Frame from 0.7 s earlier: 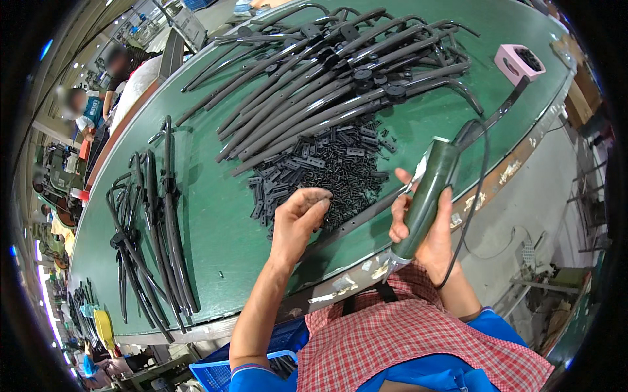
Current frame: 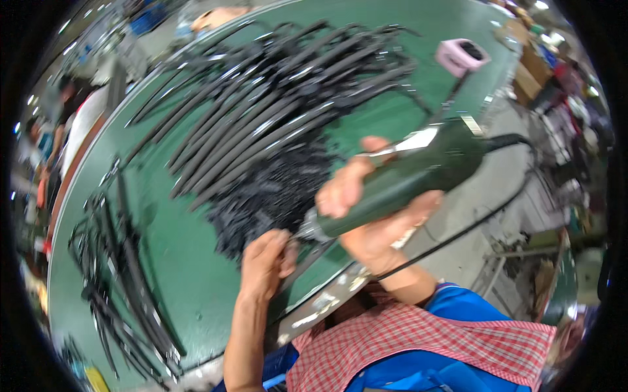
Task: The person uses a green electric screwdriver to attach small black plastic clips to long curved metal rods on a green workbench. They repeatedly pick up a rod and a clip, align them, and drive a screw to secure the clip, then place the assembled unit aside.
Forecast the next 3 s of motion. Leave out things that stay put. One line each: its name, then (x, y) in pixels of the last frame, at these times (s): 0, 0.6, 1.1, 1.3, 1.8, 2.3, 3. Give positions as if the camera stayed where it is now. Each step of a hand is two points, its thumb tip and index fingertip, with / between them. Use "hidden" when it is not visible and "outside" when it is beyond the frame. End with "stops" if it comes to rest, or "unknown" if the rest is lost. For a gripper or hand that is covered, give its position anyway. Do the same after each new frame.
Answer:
green electric screwdriver: (402, 180) (380, 181) (382, 200) stops
small black plastic clip: hidden hidden hidden hidden (260, 225) (316, 203) (348, 206)
left hand: (281, 233)/(289, 246) (263, 232)/(286, 236) (254, 220)/(248, 219) (269, 212)/(256, 215) (264, 220)/(259, 215) (314, 202)/(316, 198) (340, 208)/(342, 200)
right hand: (455, 201)/(369, 133) (419, 162)/(368, 153) (409, 175)/(365, 172) (409, 175)/(365, 172) (408, 174)/(363, 173) stops

